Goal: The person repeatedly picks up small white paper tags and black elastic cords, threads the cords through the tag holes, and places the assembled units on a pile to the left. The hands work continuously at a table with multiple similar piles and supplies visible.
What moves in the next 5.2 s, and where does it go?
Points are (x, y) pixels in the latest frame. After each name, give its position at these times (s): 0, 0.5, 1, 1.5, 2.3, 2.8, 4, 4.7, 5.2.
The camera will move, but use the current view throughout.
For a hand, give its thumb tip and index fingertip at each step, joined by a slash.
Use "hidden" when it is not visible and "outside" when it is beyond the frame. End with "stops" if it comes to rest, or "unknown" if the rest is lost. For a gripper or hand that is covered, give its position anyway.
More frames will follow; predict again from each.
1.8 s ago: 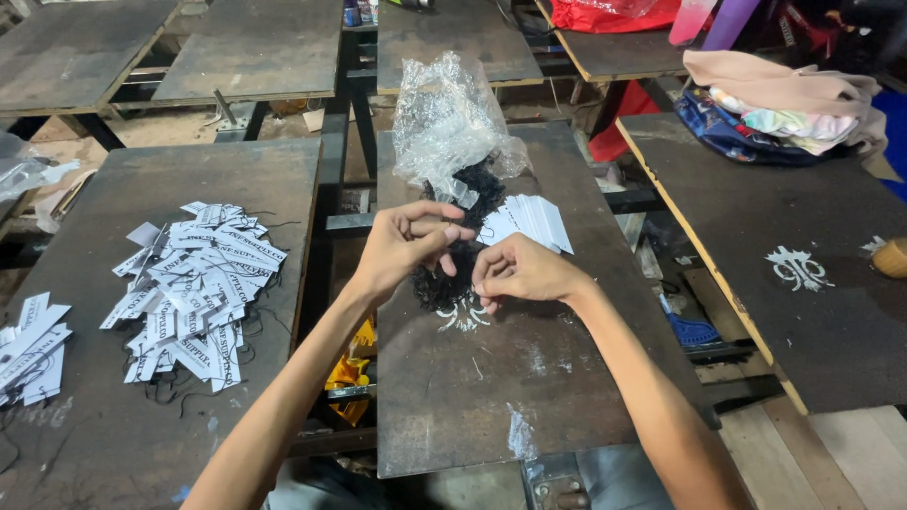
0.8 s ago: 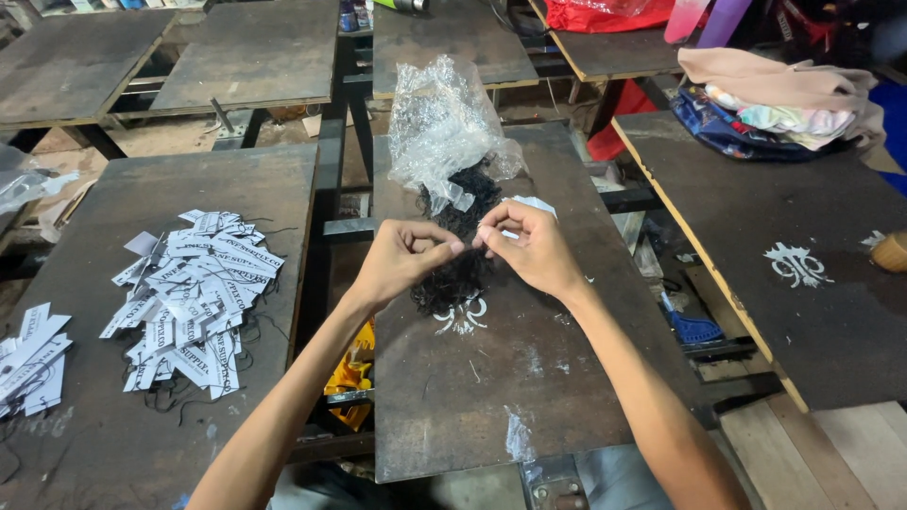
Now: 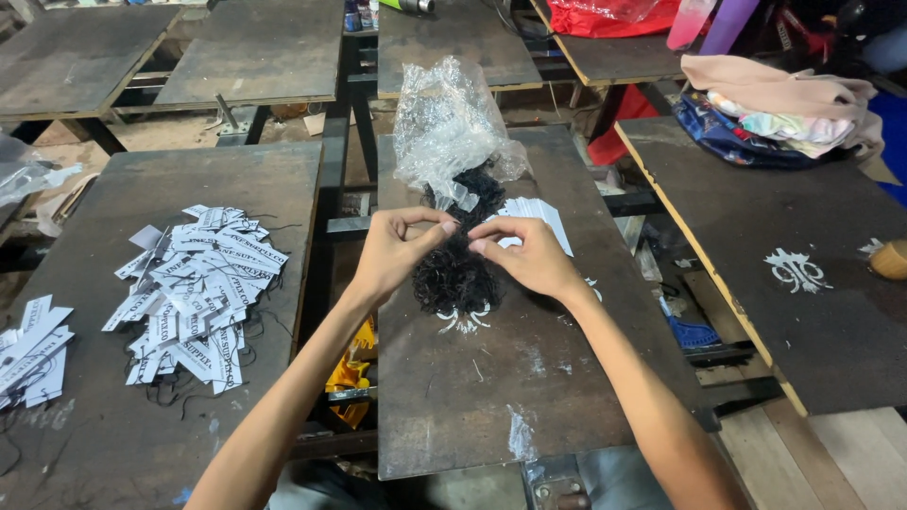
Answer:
white printed paper tag: hidden hidden hidden hidden hidden (549, 227) (506, 201) (491, 212) (490, 215)
black elastic cord: (463, 235) (463, 241) (465, 242) (468, 249) (478, 268) (442, 224) (455, 238) (462, 237) (463, 240)
left hand: (450, 229)/(455, 224) (456, 235)/(461, 232) (461, 235)/(469, 229) (466, 247)/(473, 238) (473, 277)/(482, 255) (442, 226)/(445, 219) (451, 242)/(454, 237) (458, 242)/(462, 236) (462, 240)/(468, 236)
right hand: (475, 244)/(467, 233) (469, 254)/(464, 233) (465, 254)/(464, 244) (464, 269)/(464, 237) (470, 267)/(482, 246) (543, 221)/(550, 215) (515, 211)/(511, 206) (491, 222)/(494, 222) (486, 226)/(492, 225)

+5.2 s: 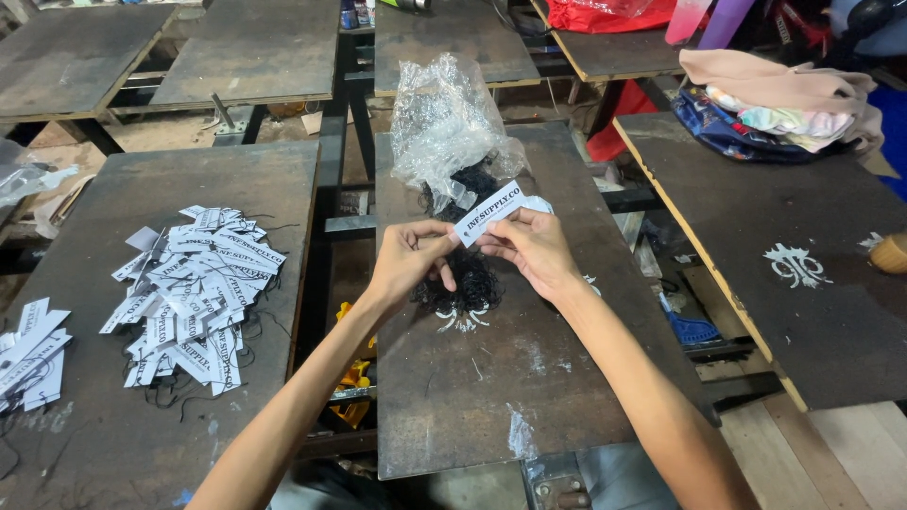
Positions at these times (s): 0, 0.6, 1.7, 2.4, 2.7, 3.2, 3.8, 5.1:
white printed paper tag: (489, 213) (484, 211) (465, 192) (447, 176) (404, 157) (247, 167) (230, 215) (225, 220)
black elastic cord: (462, 238) (457, 236) (432, 215) (409, 201) (366, 186) (237, 188) hidden hidden
left hand: (461, 238)/(467, 234) (453, 234)/(455, 228) (428, 218)/(430, 214) (411, 205)/(412, 200) (374, 181)/(373, 178) (233, 190)/(231, 185) (196, 188)/(209, 203) (473, 280)/(477, 262)
right hand: (485, 224)/(490, 223) (486, 226)/(498, 224) (523, 201)/(520, 200) (560, 189)/(557, 186) (525, 201)/(528, 190) (532, 202)/(530, 192) (527, 201)/(527, 201) (492, 222)/(489, 228)

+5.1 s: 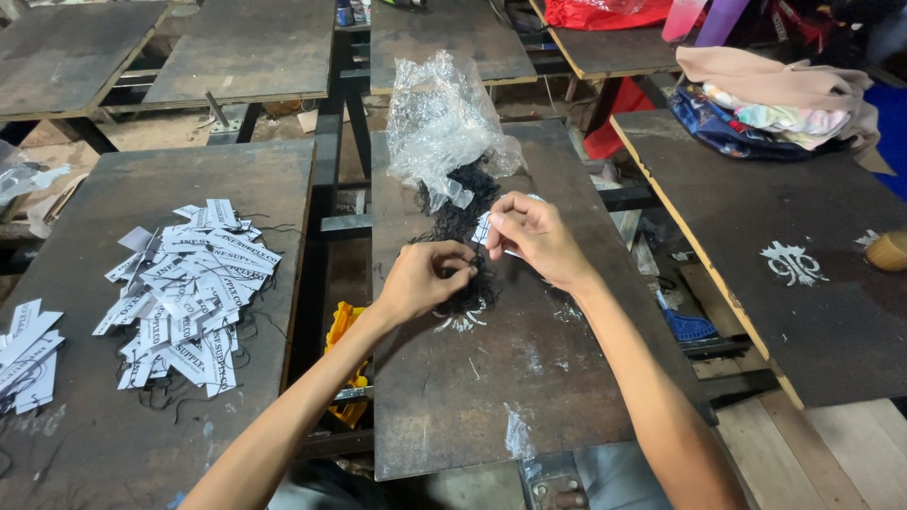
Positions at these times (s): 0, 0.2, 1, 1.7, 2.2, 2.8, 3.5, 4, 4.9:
white printed paper tag: hidden hidden hidden hidden hidden (537, 221) (542, 222) (521, 217) (476, 248)
black elastic cord: (482, 249) (486, 231) (474, 227) (476, 239) (459, 239) (453, 230) stops
left hand: (471, 274)/(476, 256) (470, 270)/(470, 257) (448, 244)/(447, 243) (471, 264)/(476, 257) (432, 231)/(434, 224) (448, 239)/(449, 227) (446, 227)/(441, 215) (445, 229)/(443, 228) (449, 231)/(454, 226)
right hand: (491, 216)/(488, 222) (505, 203)/(502, 205) (533, 185)/(528, 190) (506, 201)/(502, 206) (489, 253)/(489, 257) (522, 220)/(521, 216) (550, 225)/(556, 214) (515, 213)/(510, 197) (477, 245)/(474, 228)

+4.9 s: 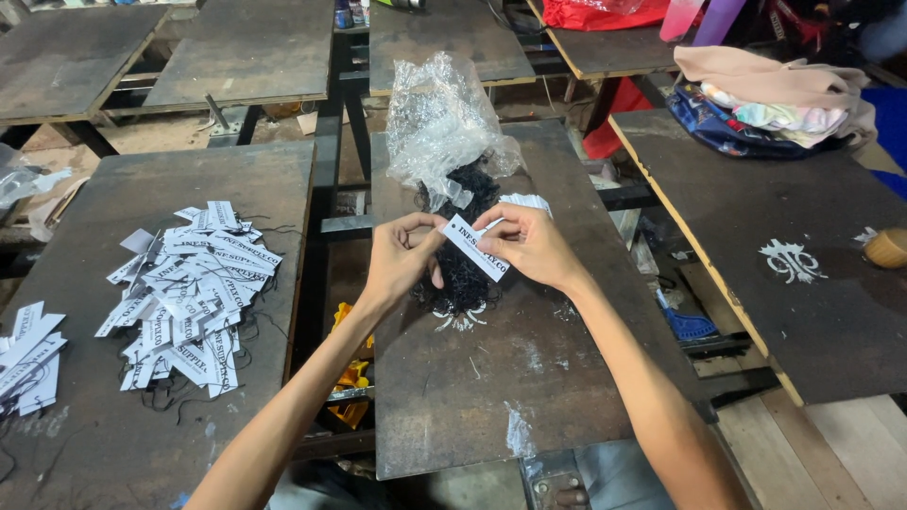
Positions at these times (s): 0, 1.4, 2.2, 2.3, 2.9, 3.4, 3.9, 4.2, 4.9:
white printed paper tag: (475, 248) (488, 251) (473, 221) (470, 218) (460, 214) (455, 211) (430, 190) (422, 185) (310, 151)
black elastic cord: (449, 228) (464, 238) (437, 211) (434, 209) (426, 204) (419, 201) (391, 185) (381, 180) (273, 156)
left hand: (448, 231)/(453, 226) (458, 246)/(462, 245) (432, 215)/(436, 219) (428, 210)/(434, 215) (424, 205)/(429, 207) (415, 199)/(421, 204) (386, 187)/(395, 192) (378, 183)/(389, 187) (274, 158)/(274, 156)
right hand: (476, 245)/(473, 229) (474, 239)/(467, 237) (522, 187)/(520, 184) (528, 182)/(526, 181) (551, 168)/(549, 169) (558, 165)/(558, 165) (520, 203)/(520, 196) (516, 212)/(514, 201) (510, 223)/(507, 213)

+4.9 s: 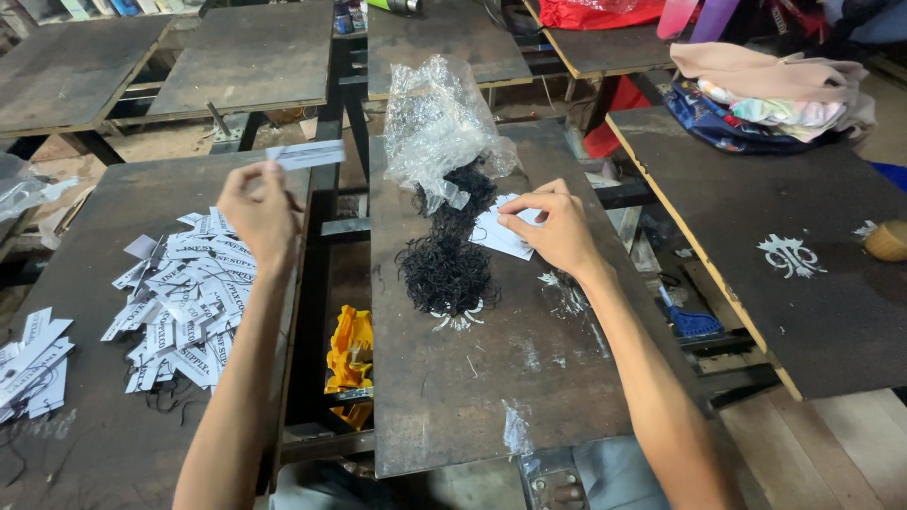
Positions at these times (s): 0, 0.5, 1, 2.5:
white printed paper tag: (306, 154) (181, 191) (230, 223) (230, 223)
black elastic cord: (271, 160) (153, 190) hidden hidden
left hand: (272, 162)/(272, 161) (153, 193)/(154, 192) (202, 181)/(206, 169) (467, 271)/(470, 261)
right hand: (505, 222)/(502, 213) (519, 211)/(517, 203) (518, 218)/(515, 219) (484, 211)/(479, 212)

